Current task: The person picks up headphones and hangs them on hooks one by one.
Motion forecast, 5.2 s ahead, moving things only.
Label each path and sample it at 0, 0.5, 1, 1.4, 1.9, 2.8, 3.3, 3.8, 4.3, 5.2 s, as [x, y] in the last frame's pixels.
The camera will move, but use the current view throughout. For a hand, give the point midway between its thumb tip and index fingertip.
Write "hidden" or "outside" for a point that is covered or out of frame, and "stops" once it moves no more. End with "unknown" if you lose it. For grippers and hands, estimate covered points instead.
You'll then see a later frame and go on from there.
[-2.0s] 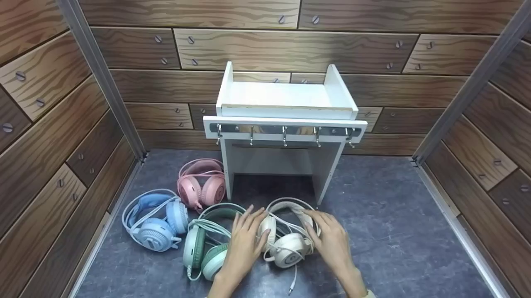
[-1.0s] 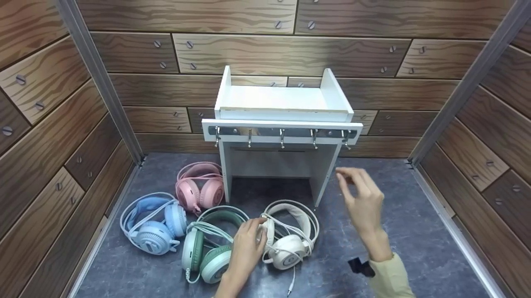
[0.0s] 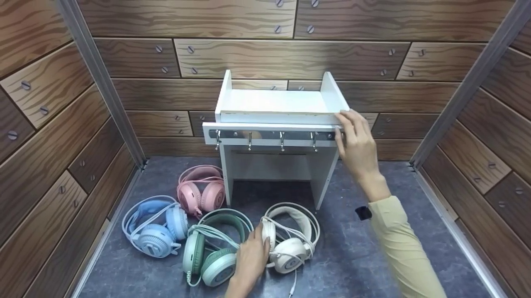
left hand: [272, 232] [275, 236] [273, 236] [273, 235] [270, 233] [282, 242] [279, 244] [279, 247] [280, 249] [275, 251]
right hand: [342, 126] [334, 121] stops

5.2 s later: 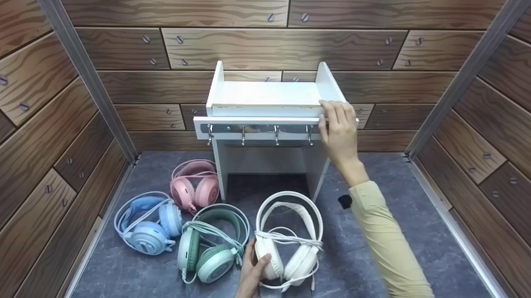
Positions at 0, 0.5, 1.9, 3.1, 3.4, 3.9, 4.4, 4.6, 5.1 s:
white headphones: [288, 240] [285, 239] [276, 233] [265, 228] [263, 227] [260, 226] [256, 225] [253, 224] [249, 222]
left hand: [271, 245] [268, 245] [259, 241] [249, 239] [246, 239] [243, 237] [240, 238] [237, 237] [233, 237]

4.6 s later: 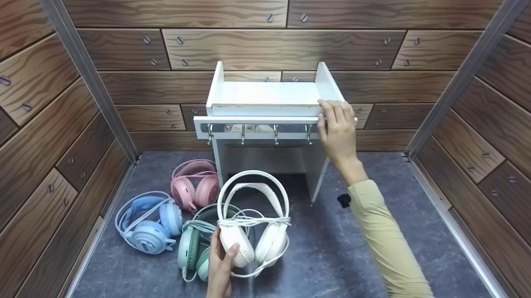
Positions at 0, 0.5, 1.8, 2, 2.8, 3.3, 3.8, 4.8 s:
white headphones: [253, 223] [249, 221] [235, 219] [233, 219] [229, 219] [227, 219] [225, 217] [220, 215]
left hand: [237, 236] [233, 235] [221, 235] [218, 235] [215, 236] [213, 236] [211, 235] [207, 235]

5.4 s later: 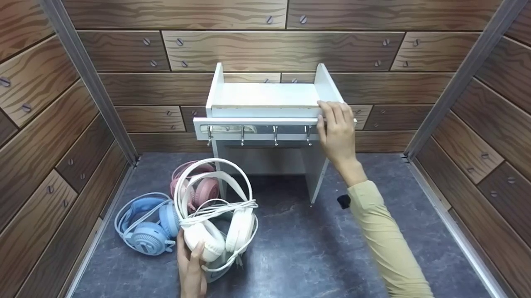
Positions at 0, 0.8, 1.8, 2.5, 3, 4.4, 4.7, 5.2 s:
white headphones: [215, 213] [210, 206] [203, 199] [206, 195] [207, 195] [210, 192] [211, 189] [210, 185]
left hand: [204, 234] [198, 229] [191, 224] [195, 218] [196, 217] [199, 208] [203, 206] [205, 202]

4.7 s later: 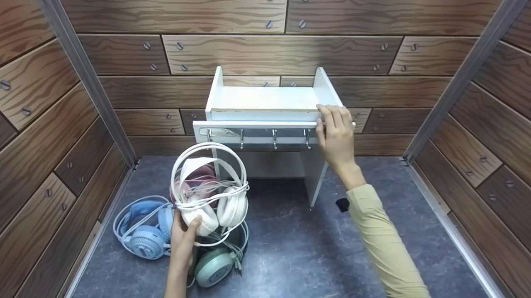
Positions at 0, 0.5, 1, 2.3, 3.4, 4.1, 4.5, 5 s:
white headphones: [210, 192] [209, 188] [210, 182] stops
left hand: [202, 210] [204, 205] [205, 199] [201, 198] [182, 222] [190, 242] [190, 241] [195, 243]

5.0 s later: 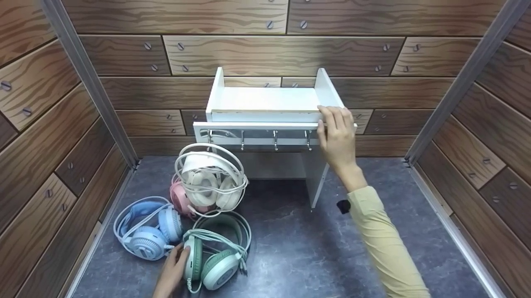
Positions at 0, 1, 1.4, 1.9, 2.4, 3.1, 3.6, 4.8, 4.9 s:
green headphones: [217, 249] [217, 249] [221, 250] [229, 251] [241, 250] [254, 249] [256, 246] [241, 228] [239, 227]
left hand: [195, 244] [203, 244] [207, 248] [215, 250] [225, 249] [237, 250] [237, 247] [223, 243] [221, 242]

